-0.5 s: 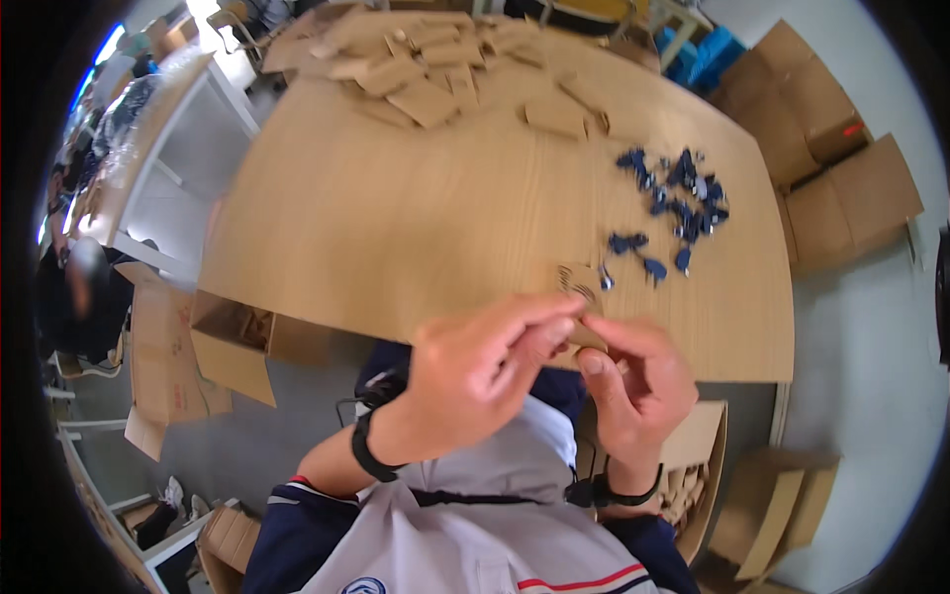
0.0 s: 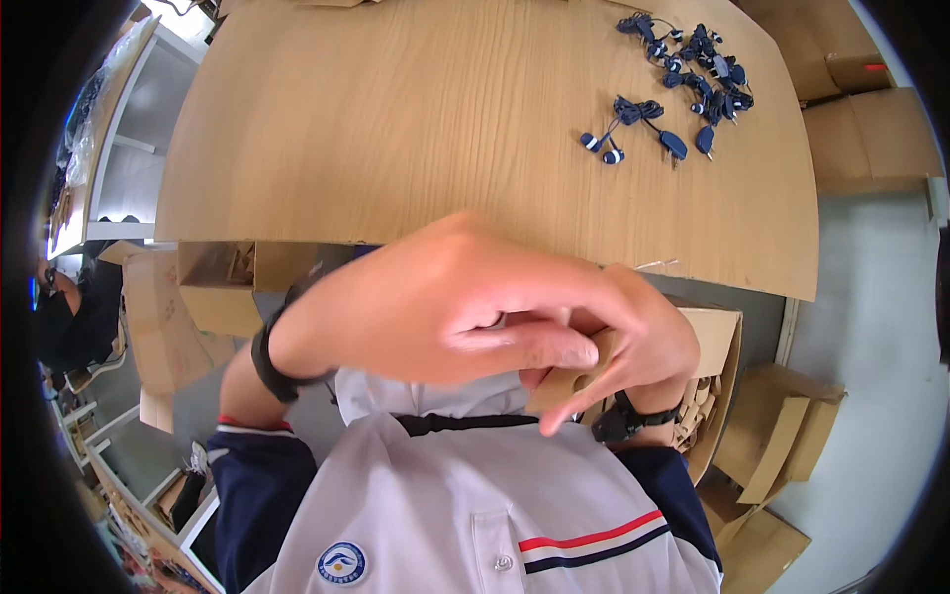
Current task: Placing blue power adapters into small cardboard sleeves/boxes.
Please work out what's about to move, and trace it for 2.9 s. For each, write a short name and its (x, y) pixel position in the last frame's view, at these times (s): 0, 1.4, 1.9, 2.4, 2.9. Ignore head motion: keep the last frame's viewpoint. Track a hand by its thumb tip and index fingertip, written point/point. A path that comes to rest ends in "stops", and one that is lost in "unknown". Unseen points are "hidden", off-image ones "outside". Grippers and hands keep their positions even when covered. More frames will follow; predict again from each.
blue earphones with adapter plug: (635, 114) (635, 114) (637, 95) (684, 209) (686, 184)
left hand: (566, 323)/(601, 320) (416, 213)/(460, 130) (457, 269)/(458, 139) (666, 250)/(663, 228) (643, 206)/(651, 169)
right hand: (544, 423)/(530, 366) (723, 429)/(754, 442) (663, 130)/(666, 116) (719, 237)/(751, 231) (674, 203)/(708, 183)

